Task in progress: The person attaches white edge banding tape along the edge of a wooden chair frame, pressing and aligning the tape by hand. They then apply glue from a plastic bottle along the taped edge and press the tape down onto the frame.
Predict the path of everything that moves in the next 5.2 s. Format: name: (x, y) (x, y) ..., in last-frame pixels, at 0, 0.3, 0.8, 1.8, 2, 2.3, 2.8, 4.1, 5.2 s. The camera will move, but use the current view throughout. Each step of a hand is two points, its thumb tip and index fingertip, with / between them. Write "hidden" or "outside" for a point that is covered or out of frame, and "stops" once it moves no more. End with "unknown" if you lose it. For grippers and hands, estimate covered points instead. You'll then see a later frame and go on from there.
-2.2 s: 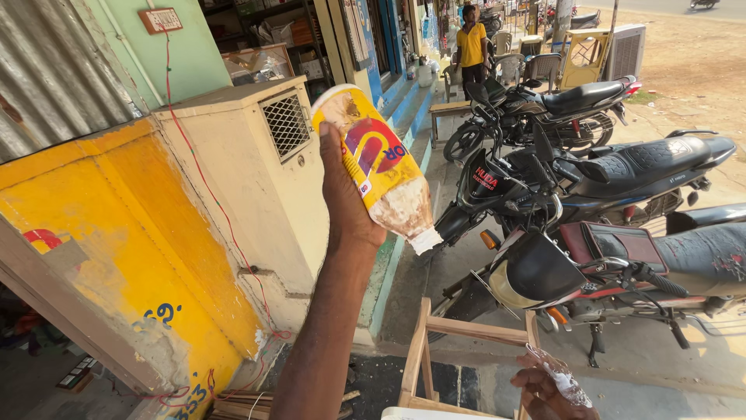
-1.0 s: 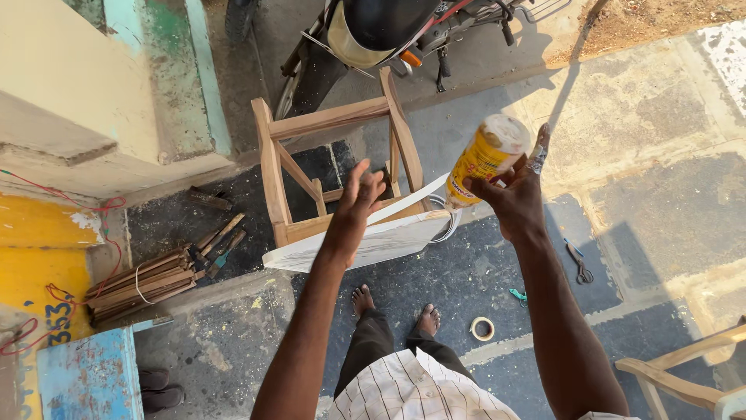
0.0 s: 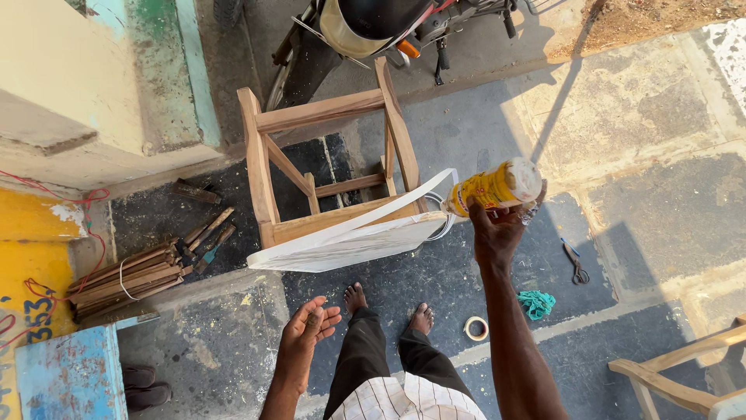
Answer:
yellow-labelled plastic glue bottle: (494, 188) (467, 174) (400, 113) (340, 134) (297, 176) (272, 219) (280, 223) (281, 237) (254, 241)
left hand: (317, 307)/(325, 299) (409, 224)/(387, 196) (366, 78)/(403, 86) (306, 123)/(332, 110) (265, 167)/(294, 154) (246, 208)/(270, 197) (252, 214)/(276, 204) (256, 229)/(278, 220) (224, 239)/(251, 223)
right hand: (464, 205)/(492, 184) (462, 182)/(466, 175) (485, 270)/(477, 221) (455, 275)/(453, 266) (435, 258)/(435, 245) (417, 259)/(426, 233) (410, 264)/(411, 229) (431, 254)/(428, 233) (384, 268)/(384, 233)

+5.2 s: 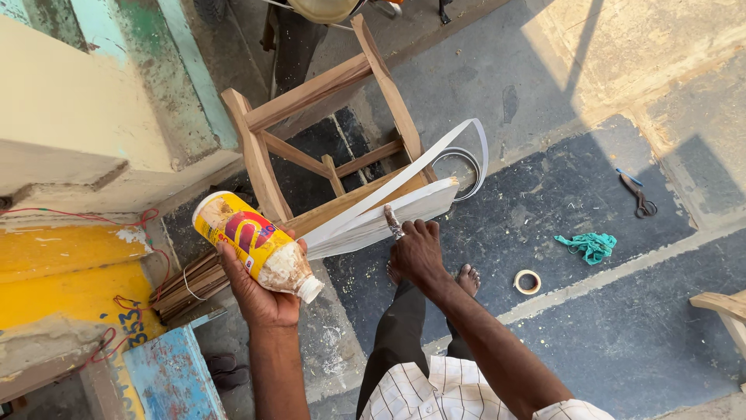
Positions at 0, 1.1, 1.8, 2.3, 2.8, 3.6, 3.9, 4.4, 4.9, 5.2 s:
yellow-labelled plastic glue bottle: (253, 244) (213, 248) (295, 179) (355, 150) (362, 172) (345, 182) (344, 182) (339, 191) (344, 185) (347, 185)
left hand: (218, 250)/(249, 224) (175, 248)/(216, 228) (269, 181)/(294, 162) (326, 156)/(349, 126) (330, 165)/(358, 155) (320, 171)/(347, 168) (320, 170)/(343, 169) (317, 180)/(341, 179) (325, 172)/(341, 173) (330, 172)/(346, 175)
right hand: (404, 240)/(398, 204) (374, 261)/(372, 234) (365, 295)/(351, 264) (383, 294)/(382, 245) (466, 240)/(464, 218) (433, 221)/(434, 223) (424, 243)/(419, 207) (438, 233)/(427, 200) (427, 239)/(423, 225) (437, 240)/(436, 203)

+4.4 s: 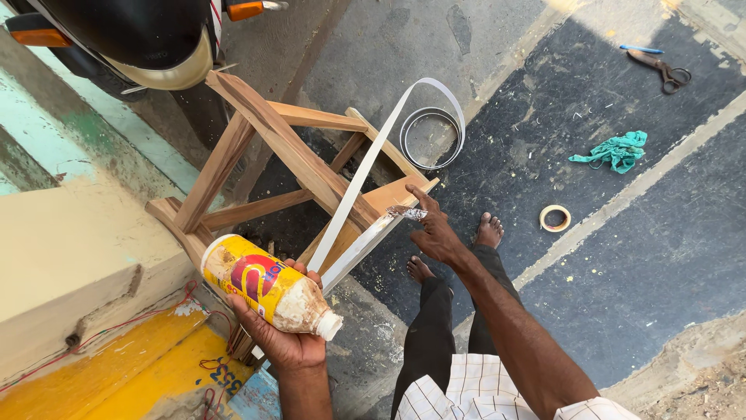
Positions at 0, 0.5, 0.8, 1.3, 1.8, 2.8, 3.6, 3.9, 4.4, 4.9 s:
yellow-labelled plastic glue bottle: (267, 286) (267, 280) (271, 278) (277, 274) (271, 221) (282, 187) (254, 239) (254, 232) (257, 230) (261, 226)
left hand: (230, 301)/(271, 262) (230, 295)/(266, 258) (235, 291)/(273, 256) (239, 284)/(281, 250) (238, 234)/(262, 206) (248, 202)/(264, 172) (224, 255)/(254, 219) (224, 246)/(260, 211) (226, 245)/(263, 210) (232, 240)/(259, 206)
right hand: (416, 240)/(390, 210) (406, 253)/(396, 239) (415, 253)/(396, 217) (402, 251)/(381, 214) (402, 303)/(366, 265) (409, 264)/(387, 242) (380, 257)/(380, 256) (423, 254)/(417, 247) (397, 257)/(382, 234) (402, 257)/(391, 220)

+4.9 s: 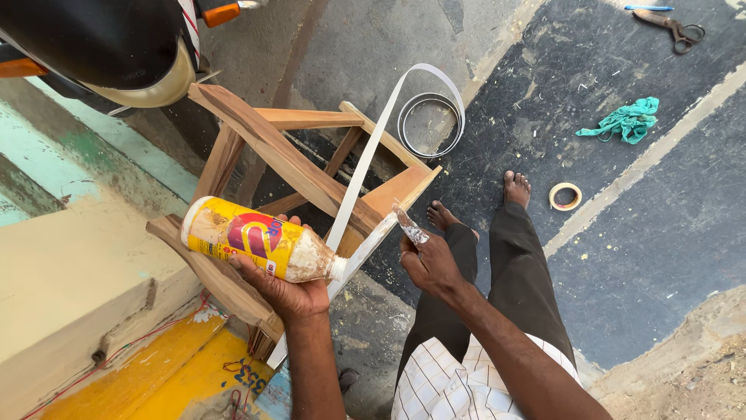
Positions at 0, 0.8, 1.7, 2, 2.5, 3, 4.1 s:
yellow-labelled plastic glue bottle: (260, 240) (270, 230) (274, 198) (268, 222) (268, 242) (263, 244) (258, 253)
left hand: (231, 260)/(257, 219) (241, 250)/(252, 217) (241, 223)/(257, 181) (233, 243)/(261, 203) (234, 261)/(267, 222) (228, 262)/(261, 223) (224, 269)/(262, 230)
right hand: (409, 256)/(394, 218) (398, 286)/(379, 260) (408, 292)/(392, 274) (427, 247)/(399, 213) (403, 253)/(385, 216) (392, 250)/(389, 217) (403, 240)/(396, 215)

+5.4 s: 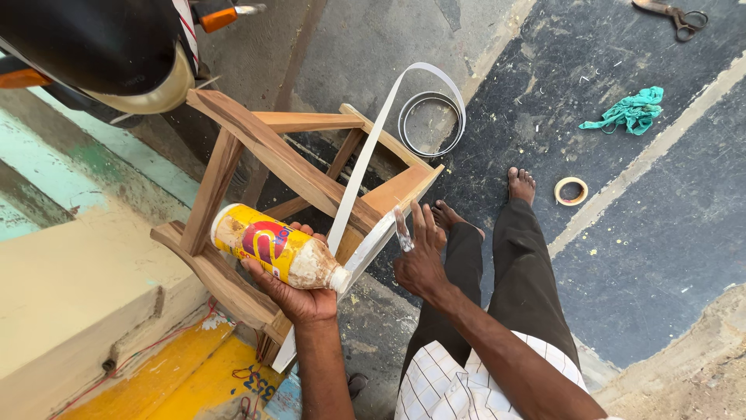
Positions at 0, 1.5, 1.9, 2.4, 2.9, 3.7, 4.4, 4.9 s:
yellow-labelled plastic glue bottle: (277, 249) (270, 245) (267, 248) (252, 264) (241, 297) (238, 396) (234, 406) (249, 402)
left hand: (241, 264)/(277, 227) (234, 259)/(274, 222) (233, 265)/(271, 228) (218, 284)/(256, 241) (206, 322)/(240, 274) outside/(230, 368) outside/(231, 381) outside/(247, 380)
right hand: (410, 259)/(397, 213) (410, 241)/(408, 242) (407, 260)/(403, 247) (404, 253)/(387, 215) (408, 264)/(382, 239) (416, 223)/(422, 228) (395, 257)/(379, 218) (388, 250)/(384, 244)

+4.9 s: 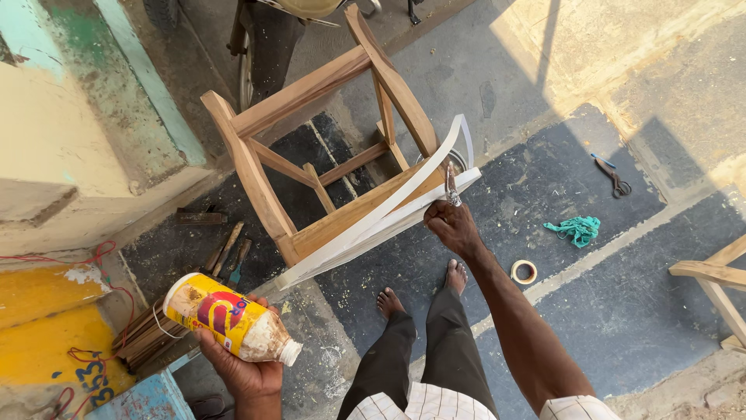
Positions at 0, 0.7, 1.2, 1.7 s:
yellow-labelled plastic glue bottle: (228, 317) (234, 314) (240, 316) (253, 316)
left hand: (196, 334)/(227, 298) (202, 328)/(231, 291) (206, 329)/(235, 295) (221, 327)/(253, 295)
right hand: (431, 224)/(426, 219) (394, 276)/(393, 266) (419, 268)/(411, 239) (505, 177)/(476, 159)

